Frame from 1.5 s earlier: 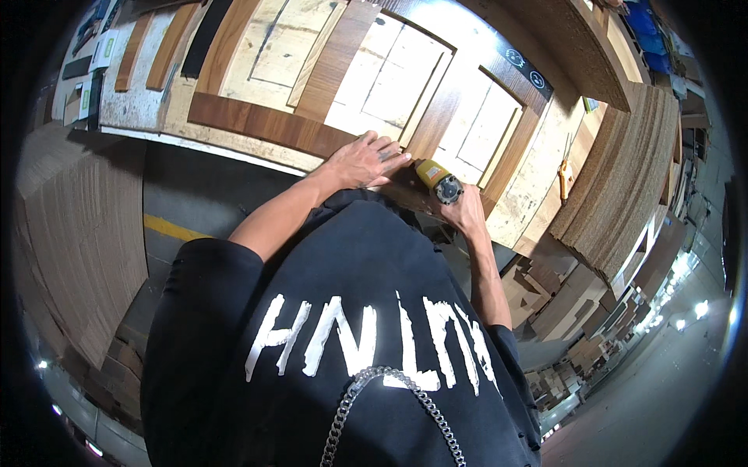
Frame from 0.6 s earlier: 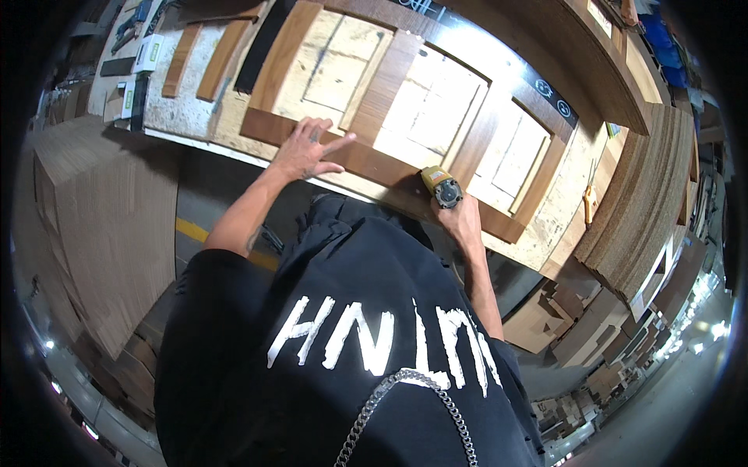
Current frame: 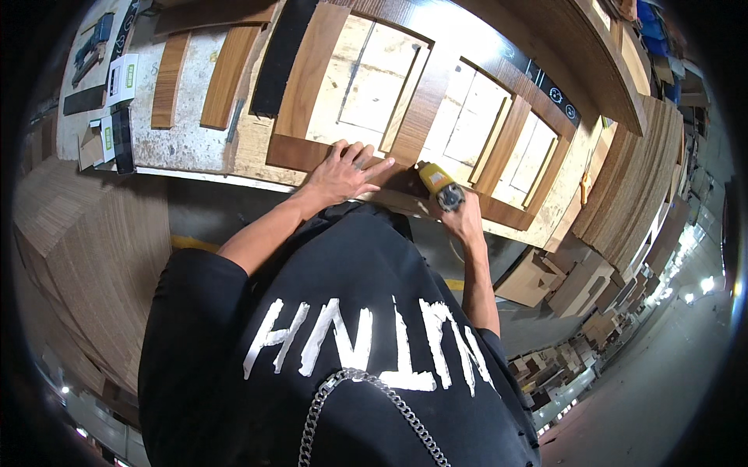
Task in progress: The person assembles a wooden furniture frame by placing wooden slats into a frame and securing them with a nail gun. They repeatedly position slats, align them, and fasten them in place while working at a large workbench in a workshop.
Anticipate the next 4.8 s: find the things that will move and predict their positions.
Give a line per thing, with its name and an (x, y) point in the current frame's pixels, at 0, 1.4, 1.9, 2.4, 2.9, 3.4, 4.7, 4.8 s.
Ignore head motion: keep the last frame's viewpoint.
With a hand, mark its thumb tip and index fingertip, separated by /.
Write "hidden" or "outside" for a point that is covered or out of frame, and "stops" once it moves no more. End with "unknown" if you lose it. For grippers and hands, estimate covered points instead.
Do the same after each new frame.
yellow pneumatic nail gun: (442, 187) (420, 184) (334, 152) (321, 151) (328, 150) (318, 160) (414, 183) (458, 196)
left hand: (375, 190)/(393, 160) (345, 179)/(339, 132) (305, 166)/(279, 128) stops
right hand: (432, 203)/(439, 188) (417, 199)/(425, 185) (343, 176)/(356, 156) (331, 175)/(345, 152) (339, 173)/(350, 155) (327, 184)/(340, 156) (412, 196)/(422, 188) (449, 209)/(456, 203)

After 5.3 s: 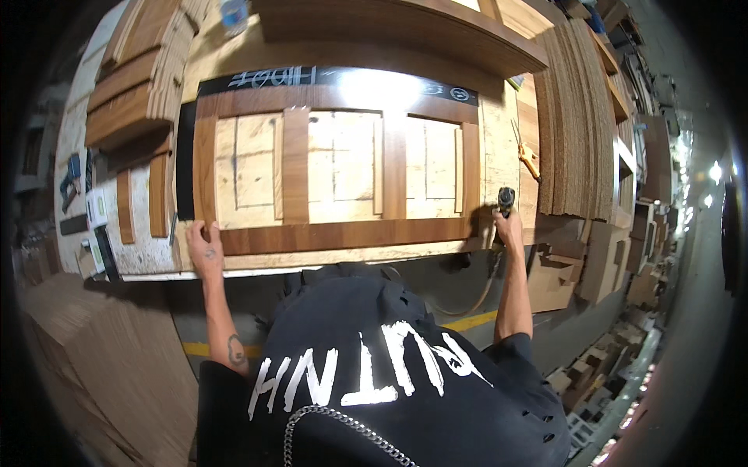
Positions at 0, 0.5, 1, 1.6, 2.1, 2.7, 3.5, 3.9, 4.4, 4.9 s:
yellow pneumatic nail gun: (505, 202) (509, 191) (509, 191) (509, 191) (509, 191) (509, 191) (507, 184) (522, 164) (500, 128) (499, 131)
wooden frame with crossbars: (341, 166) (340, 170) (394, 132) (356, 165) (339, 178) (337, 160) (340, 166) (341, 178) (349, 180) (349, 180)
left hand: (218, 225)/(206, 223) (291, 158)/(265, 150) (297, 134)/(253, 128) (261, 202)/(256, 190) (276, 251)/(283, 257) (275, 226)/(278, 248) (404, 155)/(369, 134) (390, 147)/(360, 134) (395, 151)/(372, 133) (396, 150)/(372, 132)
right hand: (495, 209)/(504, 210) (461, 159)/(477, 149) (558, 146)/(557, 144) (550, 197)/(526, 170) (485, 189)/(484, 177) (466, 170)/(478, 160) (490, 191)/(511, 177) (513, 172)/(514, 178) (496, 140)/(497, 137) (496, 141)/(499, 139)

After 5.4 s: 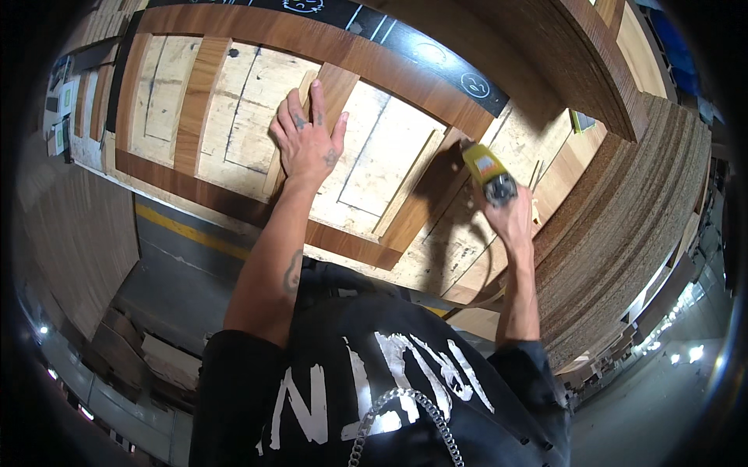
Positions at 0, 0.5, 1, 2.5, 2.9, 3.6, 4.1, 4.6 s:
yellow pneumatic nail gun: (490, 174) (423, 275) (418, 275) (321, 239) (322, 243) (319, 238) (348, 215) (398, 83)
left hand: (344, 116)/(317, 82) (344, 110)/(315, 76) (341, 109)/(313, 75) (233, 84)/(199, 58) (230, 84)/(197, 58) (230, 84)/(196, 60) (235, 84)/(202, 59) (230, 88)/(198, 63)
right hand: (480, 193)/(485, 180) (419, 290)/(426, 275) (417, 288)/(424, 276) (316, 259)/(325, 238) (316, 262)/(326, 240) (313, 259)/(323, 232) (328, 230)/(343, 216) (383, 99)/(402, 90)

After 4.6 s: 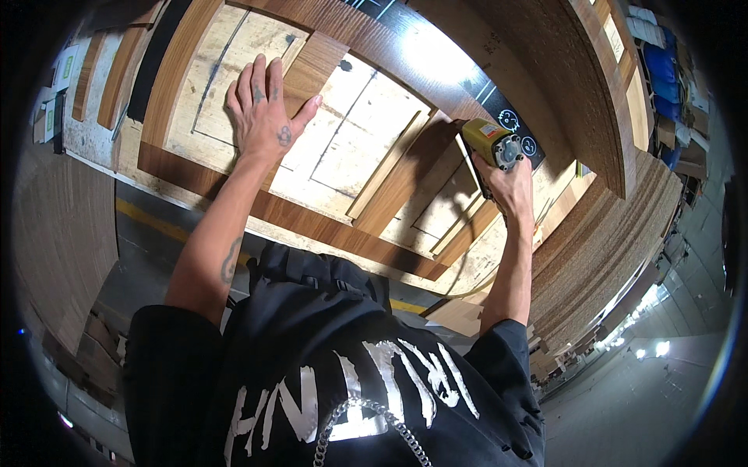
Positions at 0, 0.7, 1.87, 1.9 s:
yellow pneumatic nail gun: (491, 145) (483, 136) (339, 277) (338, 274)
left hand: (316, 99)/(277, 59) (317, 97)/(279, 58) (198, 72)/(172, 41) (199, 71)/(172, 40)
right hand: (480, 156)/(487, 147) (469, 148)/(479, 140) (319, 292)/(330, 271) (315, 289)/(328, 268)

